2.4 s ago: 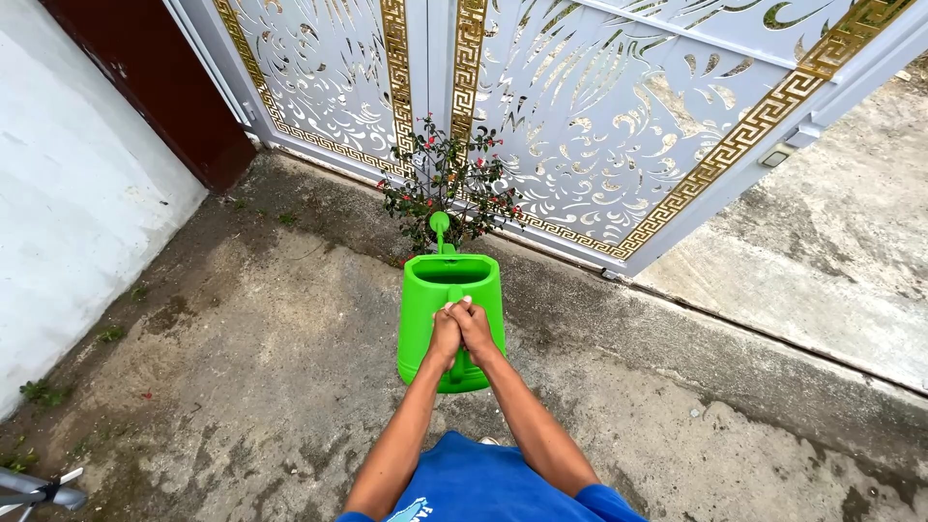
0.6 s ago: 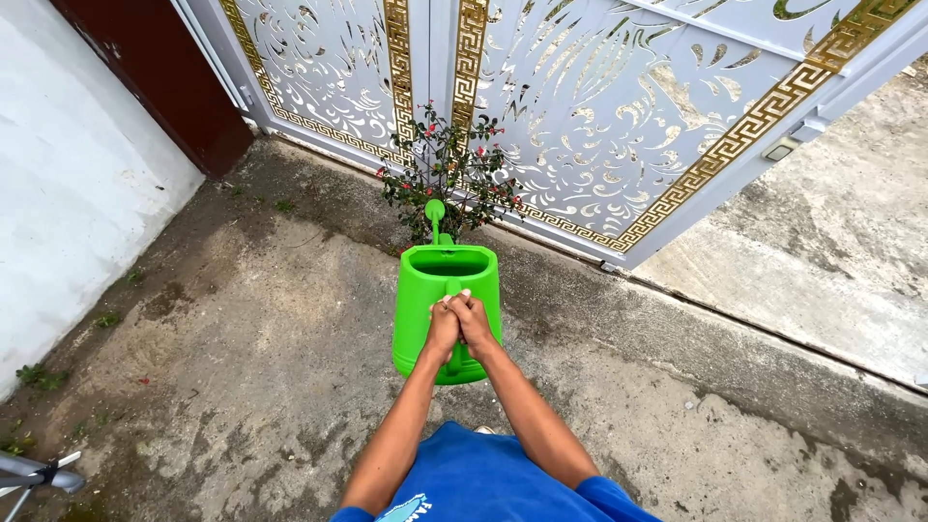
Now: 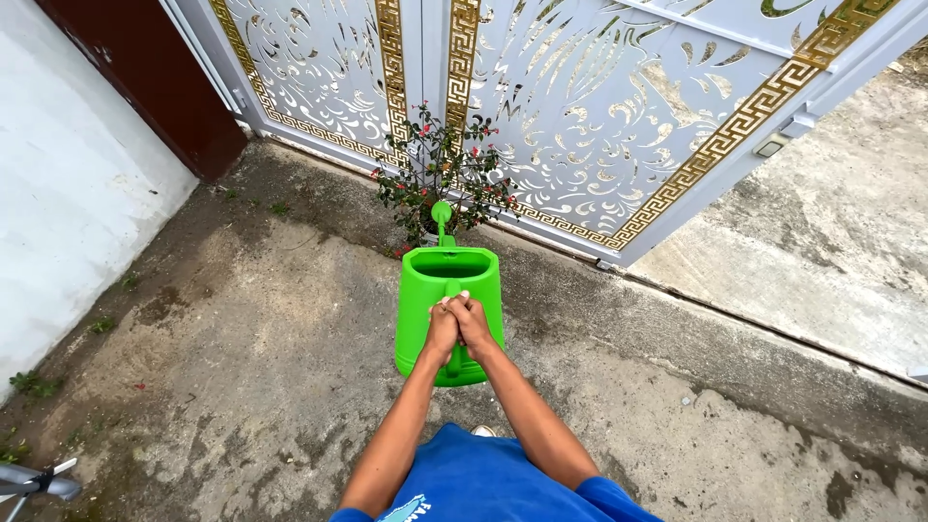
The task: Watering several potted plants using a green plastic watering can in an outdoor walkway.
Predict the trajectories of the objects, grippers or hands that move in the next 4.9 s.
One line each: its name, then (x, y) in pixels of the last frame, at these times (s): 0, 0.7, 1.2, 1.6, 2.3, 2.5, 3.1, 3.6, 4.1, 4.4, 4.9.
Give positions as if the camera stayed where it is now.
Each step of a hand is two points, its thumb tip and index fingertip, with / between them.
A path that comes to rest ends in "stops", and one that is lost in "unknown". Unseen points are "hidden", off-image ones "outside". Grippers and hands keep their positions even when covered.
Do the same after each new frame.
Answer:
green plastic watering can: (450, 302) (454, 305) (443, 324) (537, 395) outside outside outside outside outside outside outside
left hand: (464, 292)/(467, 315) (465, 296)/(465, 319) (462, 321)/(460, 345) (551, 402)/(535, 422) outside outside outside outside outside outside outside
right hand: (446, 298)/(436, 309) (447, 302)/(438, 312) (444, 325)/(432, 333) (535, 395)/(520, 391) outside outside outside outside outside outside outside

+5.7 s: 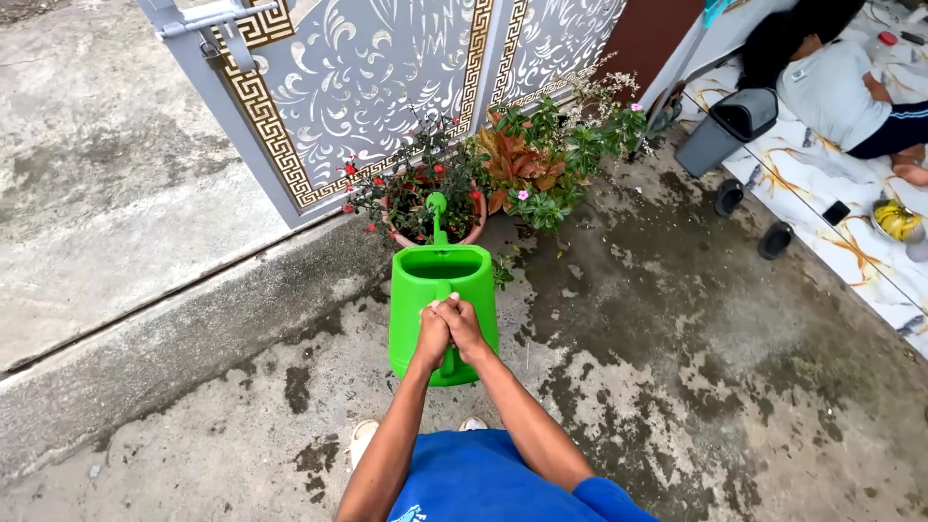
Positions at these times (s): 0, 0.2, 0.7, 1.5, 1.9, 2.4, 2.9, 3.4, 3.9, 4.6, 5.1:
green plastic watering can: (442, 302) (450, 304) (476, 303) (456, 299) (440, 299) (465, 300) (440, 298) (464, 299) (442, 299) (442, 299) (462, 301)
left hand: (453, 295)/(457, 316) (464, 296)/(469, 317) (486, 294)/(492, 315) (468, 290)/(473, 312) (455, 288)/(462, 311) (473, 290)/(478, 313) (455, 291)/(460, 311) (471, 290)/(477, 311) (455, 290)/(461, 310) (451, 291)/(458, 310) (468, 293)/(472, 311)
right hand: (437, 302)/(427, 310) (448, 304)/(440, 314) (471, 301)/(461, 310) (452, 296)/(442, 305) (438, 296)/(430, 306) (458, 296)/(449, 304) (439, 297)/(431, 309) (456, 295)/(452, 308) (439, 297)/(432, 306) (435, 298)/(429, 307) (452, 297)/(448, 308)

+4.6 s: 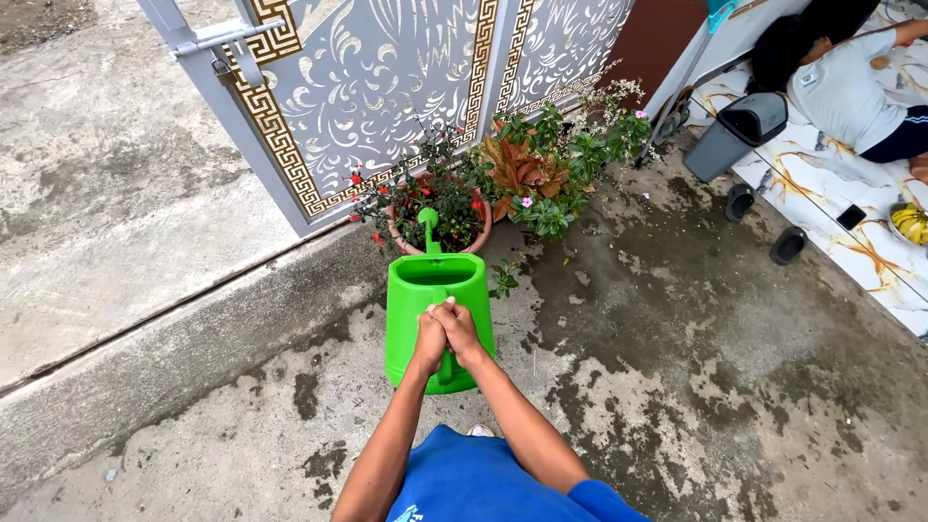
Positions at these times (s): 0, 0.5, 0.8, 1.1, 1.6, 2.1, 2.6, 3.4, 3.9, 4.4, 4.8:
green plastic watering can: (439, 307) (459, 309) (441, 309) (442, 309) (456, 310) (447, 308) (441, 308) (441, 329) (423, 341) (531, 351) (646, 352)
left hand: (448, 299)/(456, 319) (465, 301)/(470, 319) (453, 300)/(459, 319) (455, 299)/(460, 317) (464, 301)/(470, 318) (462, 299)/(466, 320) (456, 300)/(459, 322) (453, 321)/(454, 344) (439, 338)/(439, 361) (549, 353)/(540, 375) (657, 352)/(650, 373)
right hand: (432, 306)/(427, 315) (450, 305)/(446, 316) (437, 305)/(431, 315) (439, 305)/(435, 316) (448, 306)/(446, 318) (446, 304)/(441, 316) (440, 306)/(434, 317) (436, 324)/(430, 335) (420, 342)/(412, 346) (531, 350)/(520, 354) (641, 348)/(631, 357)

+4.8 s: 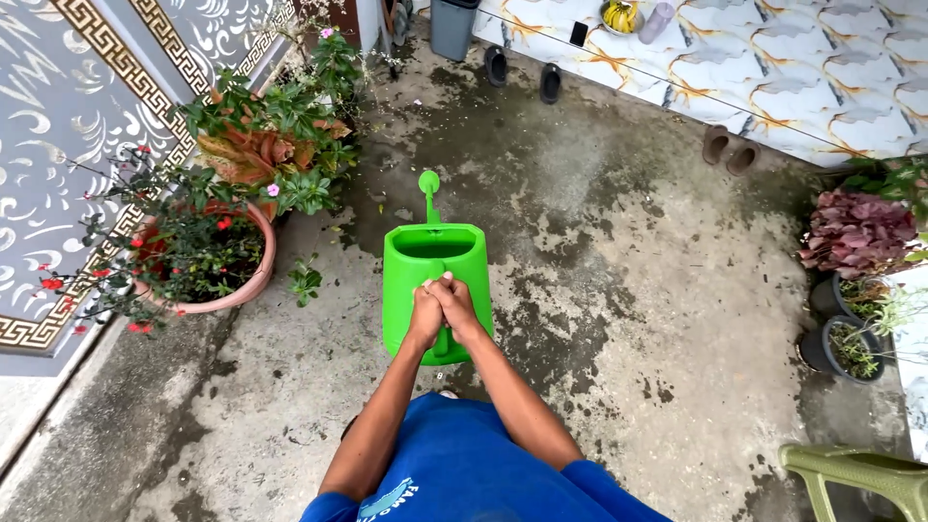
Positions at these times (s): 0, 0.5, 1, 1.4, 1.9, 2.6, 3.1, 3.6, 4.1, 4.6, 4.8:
green plastic watering can: (436, 280) (419, 217) (379, 150) (384, 114) (413, 94) (423, 95) (421, 107) (422, 93) (417, 92) (420, 78) (416, 91)
left hand: (446, 274)/(451, 296) (433, 207)/(441, 228) (390, 137)/(403, 154) (389, 98)/(405, 114) (416, 79)/(431, 91) (424, 81)/(437, 92) (424, 87)/(438, 98) (425, 77)/(440, 91) (422, 72)/(437, 86) (426, 63)/(440, 76) (421, 74)/(435, 85)
right hand: (429, 281)/(428, 293) (420, 217)/(417, 229) (381, 150)/(381, 162) (384, 115)/(393, 128) (419, 93)/(416, 106) (423, 96)/(421, 109) (424, 103)/(421, 116) (423, 96)/(422, 108) (421, 92)/(420, 103) (424, 81)/(420, 92) (418, 95)/(415, 104)

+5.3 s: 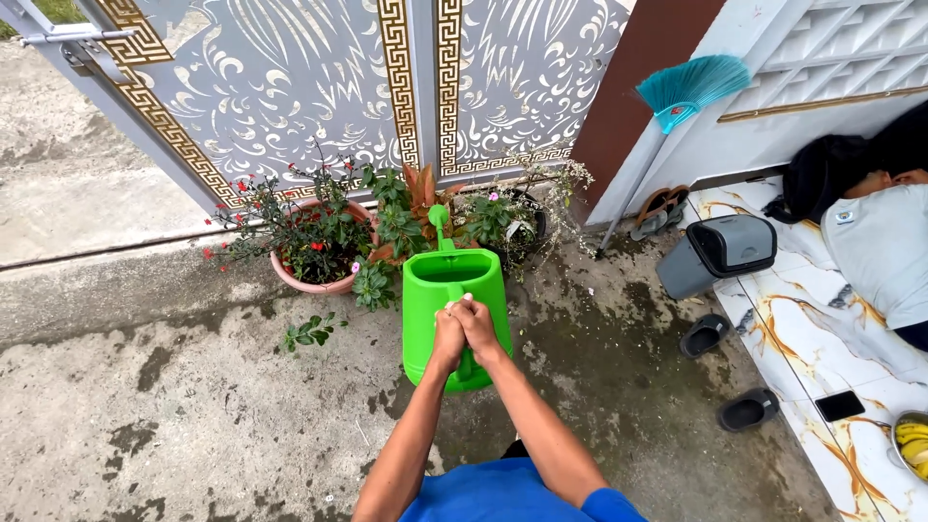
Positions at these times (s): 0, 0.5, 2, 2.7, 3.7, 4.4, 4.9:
green plastic watering can: (455, 304) (485, 284) (503, 294) (492, 293) (483, 295) (484, 297) (508, 297)
left hand: (466, 296)/(472, 312) (491, 273)/(500, 290) (508, 278)/(518, 295) (482, 285)/(493, 287) (480, 304)/(489, 306) (478, 303)/(477, 305) (495, 298)/(494, 294)
right hand: (452, 305)/(445, 309) (479, 285)/(475, 291) (496, 289)/(498, 299) (494, 286)/(483, 291) (485, 296)/(477, 305) (489, 294)/(472, 299) (506, 290)/(489, 296)

